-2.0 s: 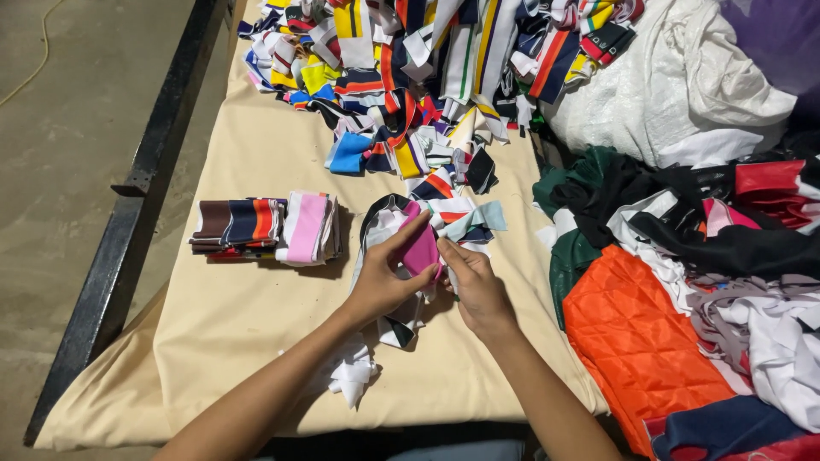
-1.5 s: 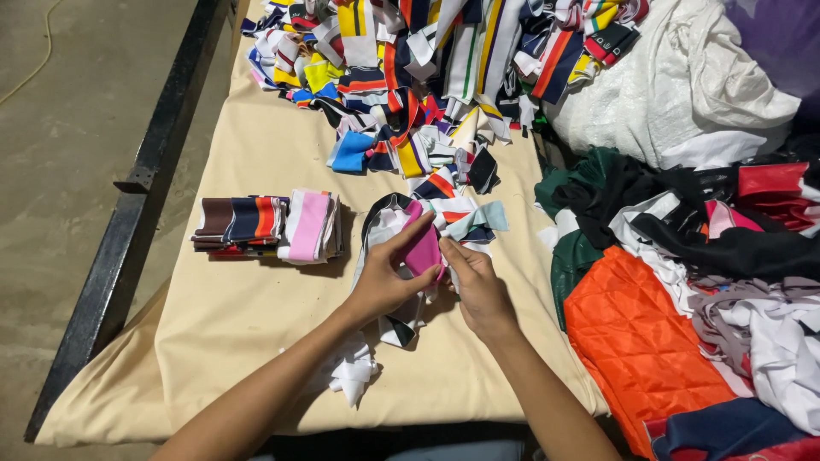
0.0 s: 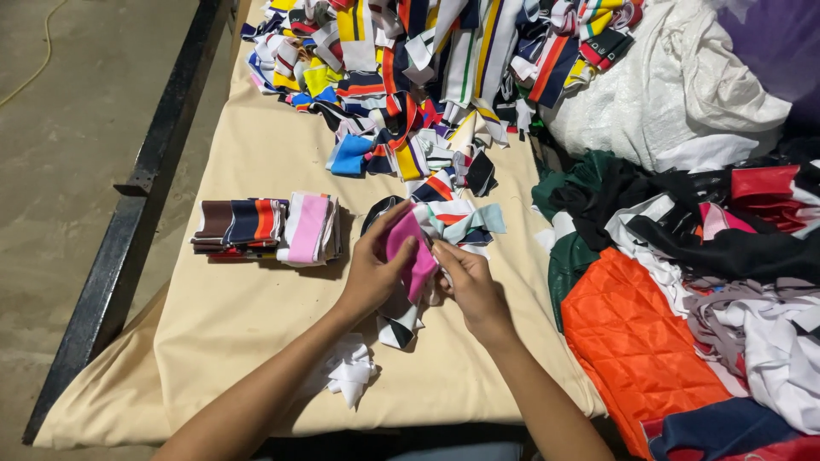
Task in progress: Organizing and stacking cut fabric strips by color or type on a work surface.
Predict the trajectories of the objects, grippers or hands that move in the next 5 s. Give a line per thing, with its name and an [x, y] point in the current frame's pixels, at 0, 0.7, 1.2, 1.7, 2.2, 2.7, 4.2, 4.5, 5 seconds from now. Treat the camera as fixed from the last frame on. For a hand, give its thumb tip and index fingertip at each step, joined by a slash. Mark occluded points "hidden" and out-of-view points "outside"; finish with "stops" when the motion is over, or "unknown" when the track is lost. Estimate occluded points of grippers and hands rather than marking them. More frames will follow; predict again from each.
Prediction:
pink fabric piece: [410, 251] [422, 268] [413, 260] [413, 261] [405, 257] [406, 253] [414, 256] stops
scissors with white-wrapped handles: [439, 262] [465, 251] [458, 255] [457, 250] [440, 259] [437, 260] [441, 270] stops
left hand: [416, 241]/[407, 196] [432, 258]/[423, 207] [430, 251]/[425, 209] [431, 254]/[431, 223] [419, 238]/[410, 201] [426, 247]/[417, 202] stops
right hand: [433, 250]/[422, 243] [443, 232]/[448, 241] [434, 244]/[436, 249] [437, 242]/[440, 244] [450, 245]/[437, 271] [435, 247]/[419, 269] [432, 243]/[422, 264] [431, 244]/[419, 264] [434, 248]/[419, 258]

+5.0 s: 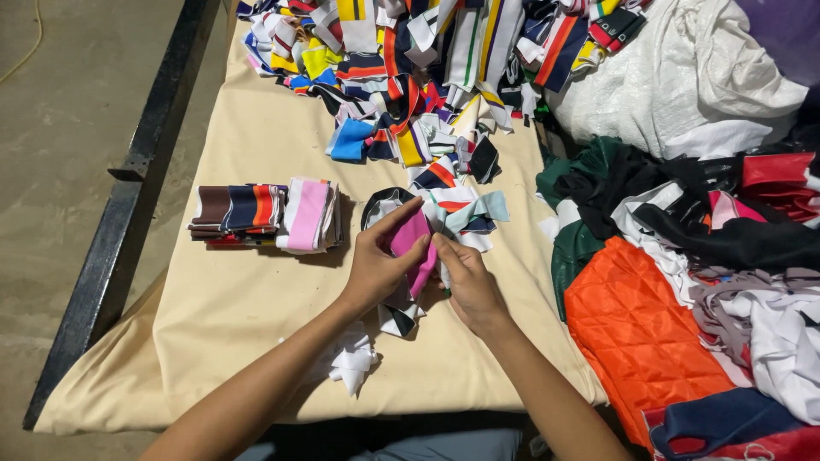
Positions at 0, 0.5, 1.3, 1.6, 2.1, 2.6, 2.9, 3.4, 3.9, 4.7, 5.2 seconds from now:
left hand: [430, 238]/[420, 192] [433, 244]/[424, 197] [432, 247]/[423, 199] [433, 250]/[423, 199] [433, 249]/[423, 197] [434, 249]/[424, 198] [434, 250]/[423, 197] [436, 251]/[426, 198] [436, 256]/[424, 198] [421, 234]/[410, 185] [427, 240]/[419, 189]

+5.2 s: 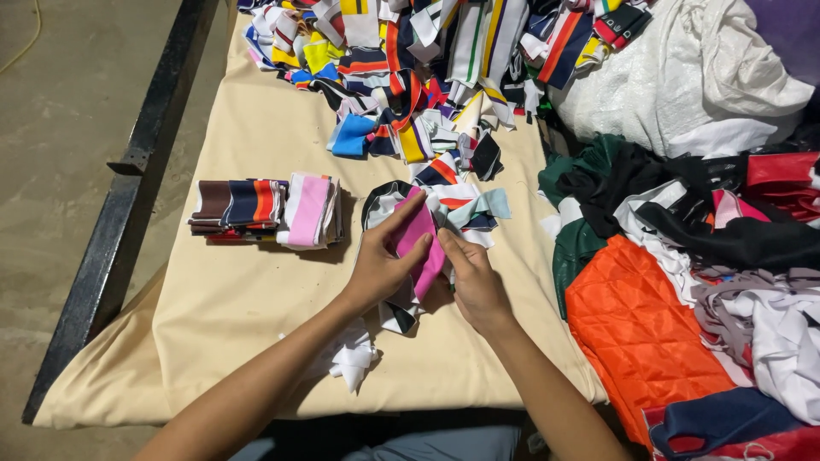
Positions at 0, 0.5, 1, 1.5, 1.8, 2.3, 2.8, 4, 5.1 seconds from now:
left hand: [431, 236]/[424, 184] [431, 234]/[424, 182] [431, 236]/[424, 184] [431, 238]/[424, 185] [433, 239]/[426, 187] [433, 239]/[428, 186] [434, 243]/[429, 186] [419, 223]/[421, 194] [430, 233]/[420, 196]
right hand: [439, 236]/[418, 237] [439, 237]/[418, 239] [440, 236]/[418, 235] [439, 233]/[418, 242] [440, 234]/[419, 242] [434, 220]/[420, 247] [433, 215]/[419, 246] [441, 224]/[433, 250] [439, 231]/[429, 257]

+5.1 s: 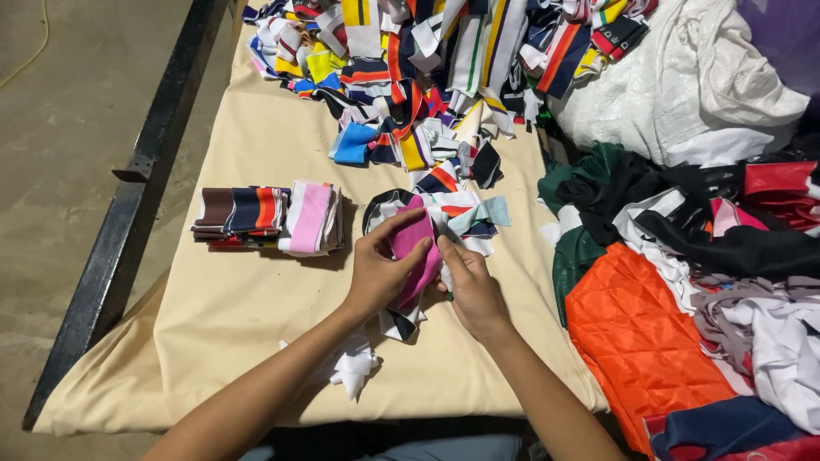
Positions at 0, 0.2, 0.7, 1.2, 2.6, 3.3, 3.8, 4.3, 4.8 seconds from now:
right hand: [441, 239]/[431, 265] [440, 237]/[429, 265] [438, 239]/[428, 262] [440, 239]/[431, 263] [442, 240]/[431, 266] [442, 237]/[432, 267] [441, 239]/[431, 267] [442, 238]/[430, 264] [440, 233]/[419, 249]

